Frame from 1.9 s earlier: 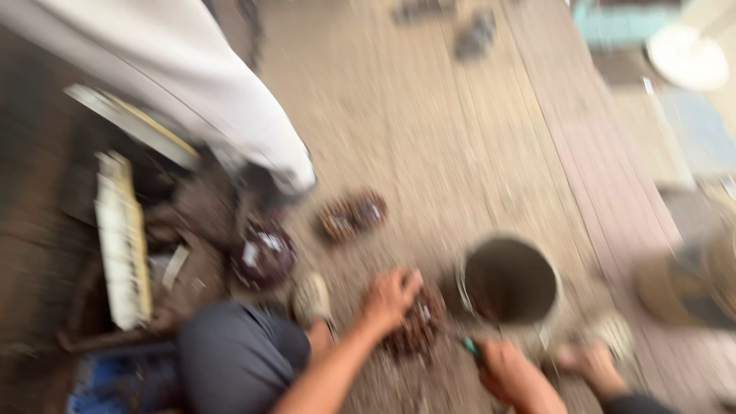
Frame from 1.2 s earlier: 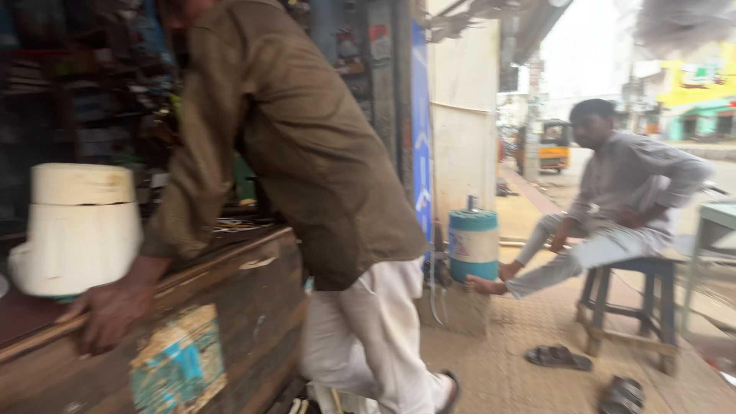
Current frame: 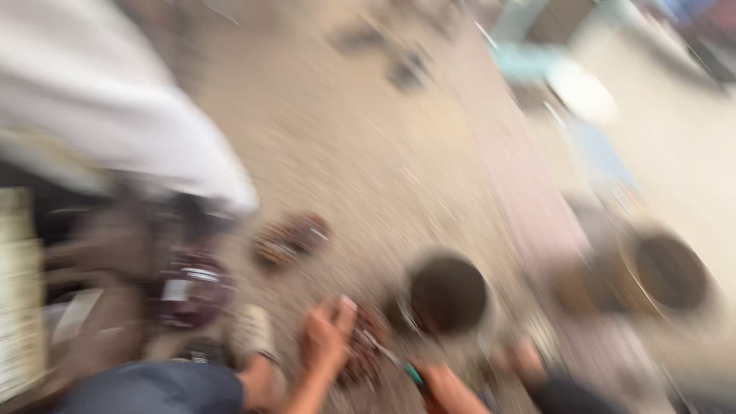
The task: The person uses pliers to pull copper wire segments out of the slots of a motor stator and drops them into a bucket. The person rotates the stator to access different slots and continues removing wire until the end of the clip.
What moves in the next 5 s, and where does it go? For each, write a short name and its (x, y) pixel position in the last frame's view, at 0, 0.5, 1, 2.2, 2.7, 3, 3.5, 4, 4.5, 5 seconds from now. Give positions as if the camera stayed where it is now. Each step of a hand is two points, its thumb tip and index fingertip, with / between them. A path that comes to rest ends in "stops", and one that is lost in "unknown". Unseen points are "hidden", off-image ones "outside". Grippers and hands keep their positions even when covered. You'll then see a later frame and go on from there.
green-handled needle-nose pliers: (408, 369) (460, 403) outside outside outside (530, 405) (544, 411) outside (439, 412) outside
round slotted motor stator: (357, 345) (405, 364) (423, 368) (425, 356) (424, 358) (427, 357) (437, 346) (434, 352) (430, 350) (428, 350)
copper wire segment: hidden hidden hidden (443, 381) (532, 368) (535, 344) hidden hidden hidden hidden
left hand: (348, 300)/(335, 305) (406, 329)/(391, 317) (436, 338)/(419, 321) (444, 334)/(430, 318) (444, 334)/(430, 317) (446, 333)/(431, 318) (454, 330)/(440, 311) (452, 332)/(439, 314) stops
right hand: (413, 375)/(401, 337) outside/(461, 394) outside outside/(464, 413) outside outside/(542, 391) outside/(532, 410) outside outside outside

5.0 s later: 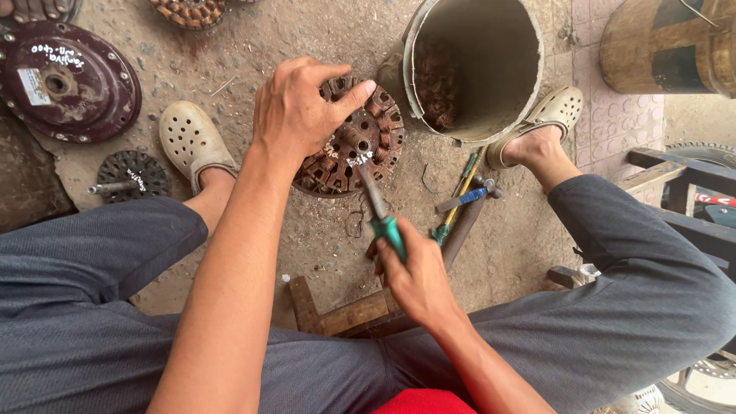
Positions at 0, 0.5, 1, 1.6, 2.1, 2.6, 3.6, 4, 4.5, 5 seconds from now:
green-handled needle-nose pliers: (383, 223) (372, 245) (428, 196) (428, 189) (402, 186) (387, 200) (538, 127) (470, 202) (427, 190) (422, 159)
round slotted motor stator: (346, 137) (347, 136) (341, 136) (343, 136) (335, 140) (337, 137) (332, 132) (330, 126) (325, 122) (331, 123)
copper wire segment: hidden hidden (379, 153) (375, 155) (366, 148) (374, 153) (559, 62) hidden hidden hidden
left hand: (371, 92)/(344, 71) (370, 92)/(343, 71) (365, 92)/(340, 72) (367, 93)/(340, 72) (367, 96)/(341, 77) (369, 97)/(341, 77) (363, 88)/(338, 70) (362, 83)/(336, 66) (309, 66)/(263, 57) (314, 71)/(280, 62)
right hand: (381, 245)/(376, 231) (378, 260)/(371, 251) (437, 215)/(431, 186) (453, 210)/(436, 177) (420, 207)/(409, 189) (379, 225)/(371, 211) (515, 161)/(521, 137) (465, 238)/(461, 226) (431, 216)/(426, 177) (444, 182)/(442, 159)

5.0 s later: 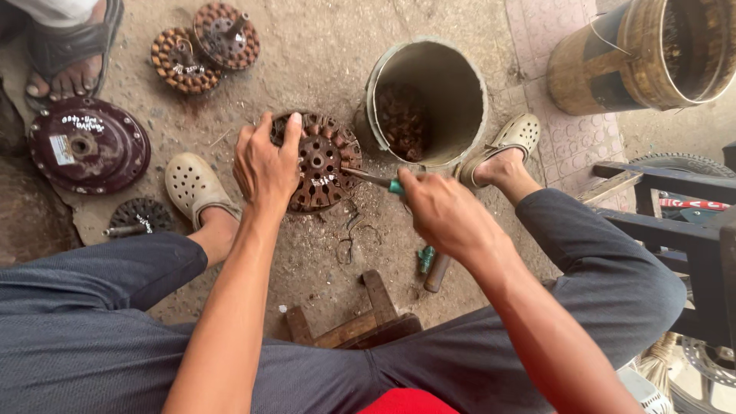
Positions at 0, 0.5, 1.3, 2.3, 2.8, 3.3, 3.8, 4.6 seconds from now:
green-handled needle-nose pliers: (390, 184) (374, 202) (377, 203) (455, 196) (390, 225) (375, 243) (382, 238) (372, 224)
round slotted motor stator: (313, 162) (307, 169) (307, 172) (302, 169) (312, 182) (316, 180) (334, 180) (326, 174)
left hand: (295, 122)/(269, 118) (299, 125)/(272, 114) (320, 131)/(298, 116) (315, 133)/(295, 115) (339, 141)/(324, 122) (309, 120)/(296, 121) (319, 124)/(304, 121) (315, 126)/(304, 122)
right hand: (410, 201)/(408, 183) (373, 216)/(384, 214) (373, 219)/(390, 202) (463, 225)/(452, 206) (397, 273)/(389, 212) (382, 270)/(374, 226) (379, 248)/(382, 225) (363, 237)/(377, 248)

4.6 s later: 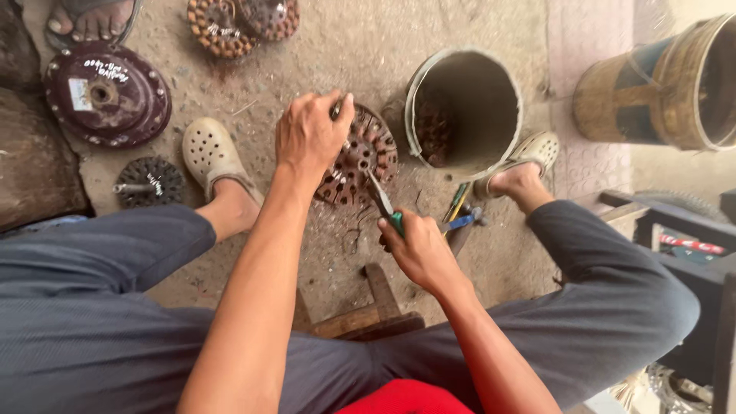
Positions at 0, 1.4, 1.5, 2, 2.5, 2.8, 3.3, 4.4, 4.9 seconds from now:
green-handled needle-nose pliers: (391, 215) (380, 227) (381, 225) (486, 197) (465, 208) (463, 202) (407, 226) (385, 220) (460, 234)
copper wire segment: hidden (366, 180) (370, 181) (493, 147) (441, 161) hidden hidden hidden hidden
copper wire segment: hidden hidden hidden hidden hidden hidden (368, 185) (376, 174) (462, 180)
right hand: (381, 227)/(392, 240) (391, 233)/(371, 248) (396, 229)/(369, 246) (477, 229)/(468, 213) (468, 240)/(477, 207) (452, 232)/(449, 204) (414, 245)/(407, 212) (377, 219)/(372, 236) (444, 249)/(428, 226)

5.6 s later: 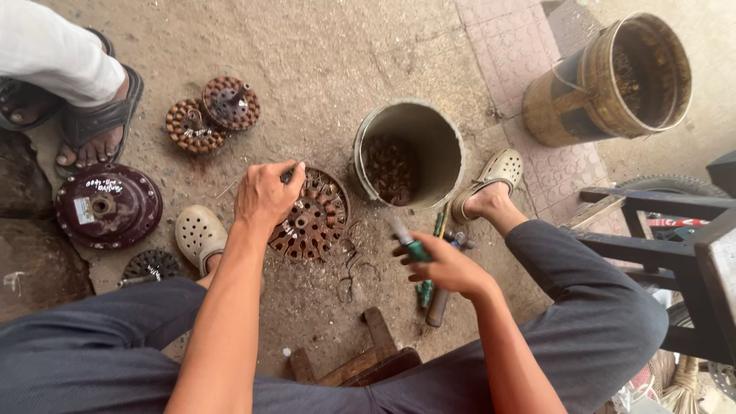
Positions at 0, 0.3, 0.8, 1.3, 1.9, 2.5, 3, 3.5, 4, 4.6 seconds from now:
green-handled needle-nose pliers: (409, 244) (374, 244) (374, 228) (379, 229) (378, 230) (369, 230) (363, 232) (385, 276) (442, 223) (401, 268)
copper wire segment: hidden (330, 220) (331, 221) (331, 219) (330, 220) (330, 226) (331, 217) (357, 232) (413, 149) hidden
left hand: (299, 167)/(292, 166) (299, 165)/(292, 164) (303, 168)/(293, 164) (304, 169)/(295, 165) (303, 169)/(294, 164) (303, 169)/(294, 162) (303, 165)/(297, 161) (302, 164)/(298, 159) (305, 166)/(300, 161) (289, 154)/(272, 146)
right hand: (413, 266)/(401, 239) (374, 262)/(366, 232) (393, 235)/(370, 218) (385, 242)/(369, 219) (392, 241)/(370, 219) (378, 228)/(369, 219) (355, 236)/(361, 239) (368, 276)/(367, 283) (439, 227)/(448, 218) (395, 284)/(398, 282)

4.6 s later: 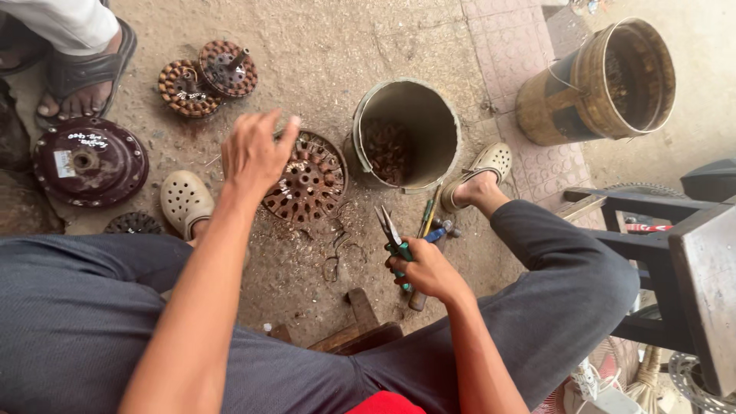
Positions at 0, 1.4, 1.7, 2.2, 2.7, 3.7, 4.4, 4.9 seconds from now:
green-handled needle-nose pliers: (397, 245) (366, 224) (360, 223) (343, 236) (358, 227) (364, 258) (385, 225) (370, 228)
round slotted motor stator: (302, 178) (306, 192) (307, 195) (305, 195) (307, 188) (309, 188) (307, 186) (307, 194)
copper wire segment: hidden (328, 203) (326, 206) (319, 190) (327, 197) (351, 218) hidden hidden
left hand: (292, 123)/(276, 117) (310, 153)/(280, 138) (312, 153)/(282, 138) (314, 154)/(287, 140) (314, 153)/(284, 137) (313, 153)/(282, 137) (313, 152)/(281, 135) (321, 160)/(286, 136)
right hand: (391, 260)/(394, 258) (380, 228)/(384, 234) (359, 228)/(371, 230) (334, 240)/(340, 260) (343, 240)/(362, 253) (359, 295)/(355, 264) (389, 256)/(380, 243) (378, 246)/(371, 224)

